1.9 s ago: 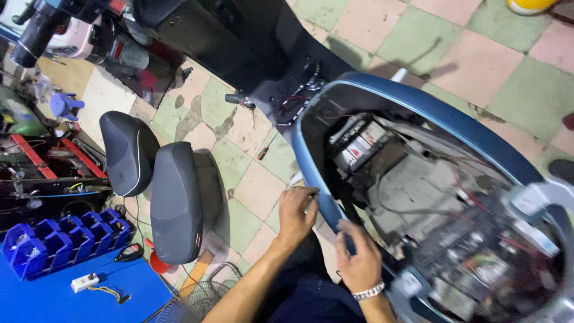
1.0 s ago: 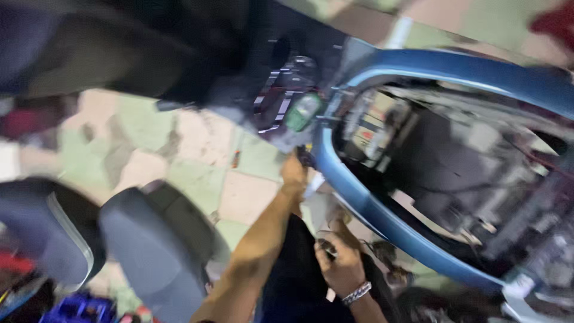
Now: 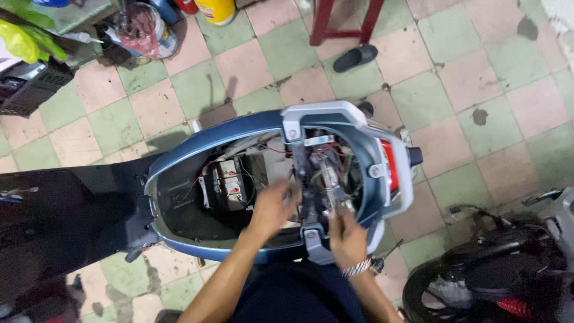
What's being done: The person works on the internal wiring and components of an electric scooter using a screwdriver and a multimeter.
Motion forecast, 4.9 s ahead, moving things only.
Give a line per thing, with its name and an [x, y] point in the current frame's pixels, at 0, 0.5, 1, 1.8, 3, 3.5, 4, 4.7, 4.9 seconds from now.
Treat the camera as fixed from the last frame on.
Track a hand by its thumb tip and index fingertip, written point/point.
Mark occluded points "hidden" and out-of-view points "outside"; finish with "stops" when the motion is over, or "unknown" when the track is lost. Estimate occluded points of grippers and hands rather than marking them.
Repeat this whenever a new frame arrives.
long screwdriver with yellow and black handle: [330, 196] [352, 173] hidden hidden hidden hidden [370, 179] hidden hidden
left hand: [299, 194]/[297, 185] [327, 148]/[328, 136] [327, 148]/[326, 138] [328, 155]/[327, 139] [320, 163]/[326, 144] [316, 143]/[322, 131] [315, 144]/[317, 135] [292, 193]/[301, 207] [290, 195]/[301, 208]
right hand: [333, 216]/[337, 206] [355, 180]/[353, 169] [346, 175]/[345, 174] [318, 165]/[326, 164] [330, 163]/[336, 169] [352, 165]/[351, 168] [366, 179]/[364, 167] [317, 147]/[316, 134] [316, 144]/[313, 134]

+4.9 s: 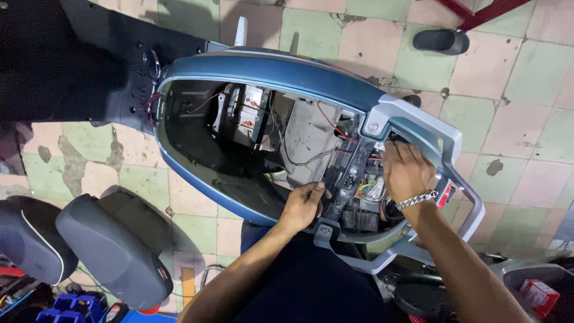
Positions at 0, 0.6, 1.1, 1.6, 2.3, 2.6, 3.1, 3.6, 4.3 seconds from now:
long screwdriver with yellow and black handle: hidden hidden [401, 184] [391, 205] [387, 197] [353, 175] [371, 195] [366, 185] [364, 185]
left hand: [322, 185]/[324, 200] [316, 191]/[318, 200] [371, 213]/[371, 208] [392, 169]/[407, 153] [388, 156]/[403, 147] [381, 154]/[393, 144] [378, 156]/[392, 145] [378, 156]/[389, 145] [378, 153]/[385, 142]
right hand: [385, 154]/[388, 140] [382, 157]/[383, 144] [396, 204]/[393, 198] [391, 214]/[383, 215] [389, 183]/[377, 179] [368, 164]/[358, 163] [379, 183]/[365, 185] [378, 172]/[368, 174] [380, 168]/[368, 171]

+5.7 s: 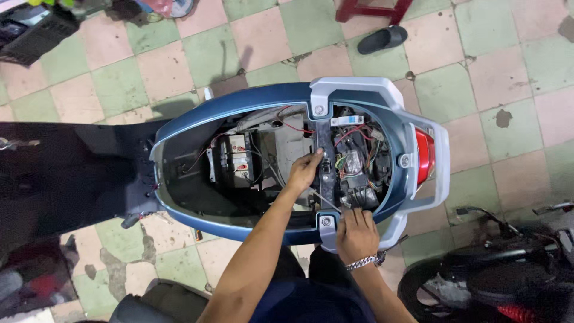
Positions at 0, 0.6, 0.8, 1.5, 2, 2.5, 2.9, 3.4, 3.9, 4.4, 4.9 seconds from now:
bundle of yellow, green and blue wires: [342, 163] [342, 163] [342, 163] [342, 163] [342, 163] [342, 163] [342, 163] [333, 156] stops
left hand: [321, 151]/[322, 161] [315, 152]/[320, 159] [316, 153]/[322, 159] [317, 155]/[319, 162] [319, 153]/[320, 157] [315, 153]/[307, 142] [324, 141]/[322, 135] [326, 155]/[330, 147] stops

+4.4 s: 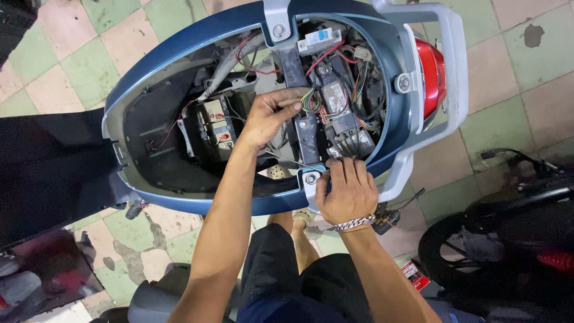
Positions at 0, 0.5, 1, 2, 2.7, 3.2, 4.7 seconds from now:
bundle of yellow, green and blue wires: [309, 98] [309, 97] [310, 97] [324, 107] [325, 89] stops
left hand: [301, 106]/[308, 92] [301, 107]/[307, 90] [306, 112]/[306, 103] [327, 120]/[327, 109] [336, 98]/[327, 89] [329, 89]/[323, 98] [329, 89]/[327, 105]

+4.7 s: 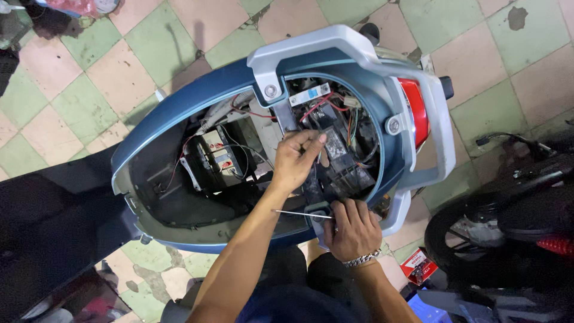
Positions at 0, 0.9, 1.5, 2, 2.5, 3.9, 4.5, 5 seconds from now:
long screwdriver with yellow and black handle: [323, 216] [325, 213] [329, 211] [333, 209] [327, 208] [327, 207] [334, 207] [319, 137]
bundle of yellow, green and blue wires: [321, 139] [314, 152] stops
left hand: [323, 137]/[324, 149] [268, 215]/[273, 210] [308, 210]/[308, 200] [326, 141]/[329, 141] [303, 126]/[313, 120] [290, 154]/[286, 145] [347, 183]/[344, 152] [350, 183]/[348, 164]
right hand: [327, 219]/[335, 203] [332, 218]/[339, 212] [337, 216]/[342, 207] [339, 214]/[343, 205] [335, 215]/[339, 207] [336, 213]/[341, 207] [340, 209]/[345, 208] [334, 152]/[330, 134]

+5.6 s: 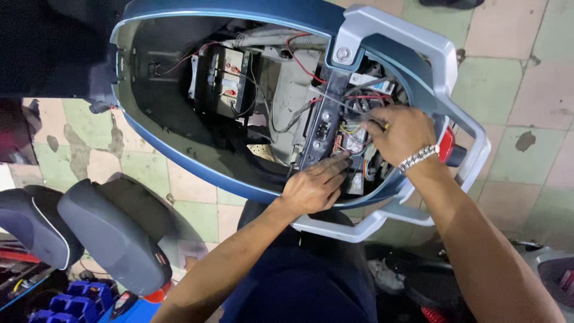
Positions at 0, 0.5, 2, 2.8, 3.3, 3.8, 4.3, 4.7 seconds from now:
long screwdriver with yellow and black handle: [353, 111] [343, 122] [354, 89] [311, 167] [175, 189] [174, 103] hidden hidden
bundle of yellow, green and blue wires: [352, 127] [346, 128] [346, 120] [342, 135] [342, 135] [345, 134] stops
left hand: [339, 186]/[343, 174] [338, 185]/[342, 173] [346, 184]/[350, 151] [314, 198]/[312, 191] [179, 198]/[184, 203] [176, 110]/[174, 110] [122, 106]/[118, 98] [288, 147]/[289, 135]
right hand: [363, 125]/[370, 119] [349, 131]/[358, 126] [352, 115]/[356, 109] [307, 172]/[299, 169] [187, 185]/[192, 180] [191, 163]/[194, 159] [332, 137]/[344, 117] [348, 135]/[356, 128]

